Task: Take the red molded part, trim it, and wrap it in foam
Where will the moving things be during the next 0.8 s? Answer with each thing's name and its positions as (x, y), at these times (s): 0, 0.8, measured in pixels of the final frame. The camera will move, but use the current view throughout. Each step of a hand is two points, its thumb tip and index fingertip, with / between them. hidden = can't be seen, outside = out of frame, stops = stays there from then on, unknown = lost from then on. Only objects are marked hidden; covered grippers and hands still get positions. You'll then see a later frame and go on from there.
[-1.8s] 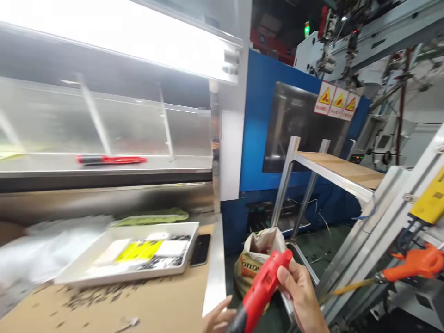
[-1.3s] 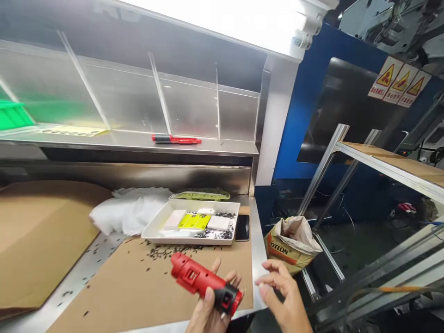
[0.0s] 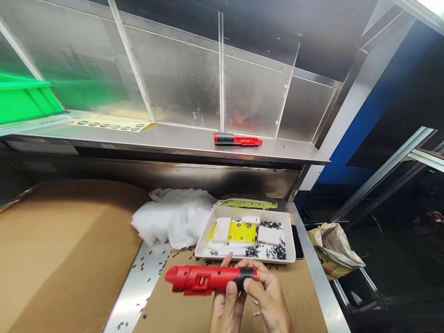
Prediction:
red and black molded part: (212, 278) (199, 265)
left hand: (228, 278)/(228, 257) (200, 266)/(206, 247)
right hand: (243, 280)/(234, 275) (260, 255)/(255, 253)

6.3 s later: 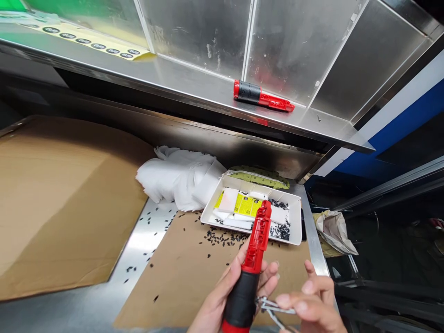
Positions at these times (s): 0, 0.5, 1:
small metal clippers: (273, 311) (270, 314) (266, 316)

